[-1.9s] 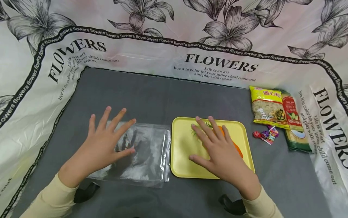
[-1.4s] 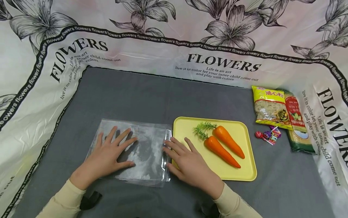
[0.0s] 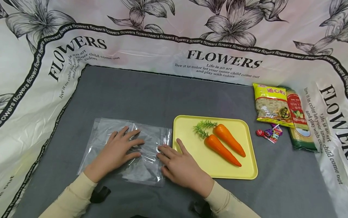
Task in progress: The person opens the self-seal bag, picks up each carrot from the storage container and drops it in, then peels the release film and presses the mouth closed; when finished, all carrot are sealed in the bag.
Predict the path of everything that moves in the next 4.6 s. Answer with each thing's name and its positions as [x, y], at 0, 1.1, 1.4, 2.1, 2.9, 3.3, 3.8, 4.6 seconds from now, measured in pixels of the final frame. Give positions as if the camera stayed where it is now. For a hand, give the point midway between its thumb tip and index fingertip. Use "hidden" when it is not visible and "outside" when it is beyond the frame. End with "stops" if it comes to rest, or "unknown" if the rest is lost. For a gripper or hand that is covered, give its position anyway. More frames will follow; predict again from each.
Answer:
orange carrot with green top: [221, 150] [221, 150] [221, 150] [215, 146] [221, 138] [206, 140] [187, 141] [184, 139]
right hand: [162, 161] [164, 160] [180, 147] [207, 139] [221, 129] [221, 126] [208, 128] [202, 133]

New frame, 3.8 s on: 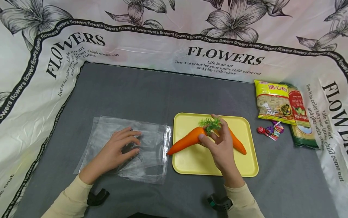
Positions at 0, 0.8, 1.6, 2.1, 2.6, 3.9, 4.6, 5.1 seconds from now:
orange carrot with green top: [188, 140] [185, 138] [180, 143] [177, 142] [190, 139] [144, 150] [136, 152] [135, 153]
orange carrot with green top: [235, 141] [235, 141] [235, 141] [235, 141] [235, 141] [235, 141] [235, 141] [226, 134]
right hand: [208, 126] [203, 132] [204, 139] [203, 139] [213, 138] [177, 146] [173, 146] [224, 122]

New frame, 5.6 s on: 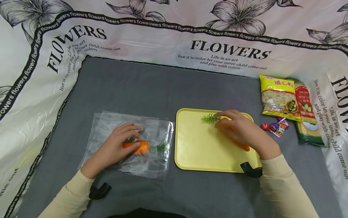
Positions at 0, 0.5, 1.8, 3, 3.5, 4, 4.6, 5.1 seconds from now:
orange carrot with green top: [231, 131] [230, 138] [225, 141] [177, 133] [157, 132] [153, 132] [148, 132] [148, 132]
left hand: [144, 143] [143, 144] [144, 144] [143, 145] [143, 144] [143, 144] [144, 144] [150, 123]
right hand: [221, 128] [228, 129] [225, 141] [191, 132] [174, 133] [175, 131] [169, 131] [190, 139]

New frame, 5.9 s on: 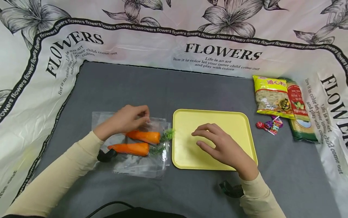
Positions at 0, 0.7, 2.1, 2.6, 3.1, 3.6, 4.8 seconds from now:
orange carrot with green top: [131, 149] [163, 147] [172, 157] [175, 156] [179, 166] [178, 165] [170, 162]
orange carrot with green top: [144, 136] [152, 136] [161, 161] [168, 160] [172, 172] stops
clear self-seal plastic bag: [133, 140] [166, 122] [174, 132] [176, 143] [176, 144] [176, 142] [172, 145]
left hand: [152, 121] [138, 103] [150, 123] [143, 137] [154, 117] [154, 107] [152, 112]
right hand: [198, 140] [185, 124] [202, 120] [210, 136] [201, 120] [204, 110] [151, 111]

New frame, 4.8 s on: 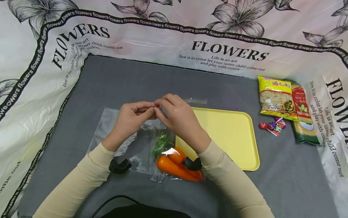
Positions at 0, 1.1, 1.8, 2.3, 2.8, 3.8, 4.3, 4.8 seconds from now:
orange carrot with green top: [181, 159] [181, 161] [185, 165] [185, 164] stops
thin clear release film strip: [185, 101] [164, 107] [180, 102] [214, 100] [236, 103] [227, 136] stops
right hand: [158, 107] [165, 107] [192, 97] [240, 93] [275, 98] [243, 117] [239, 120] [246, 123]

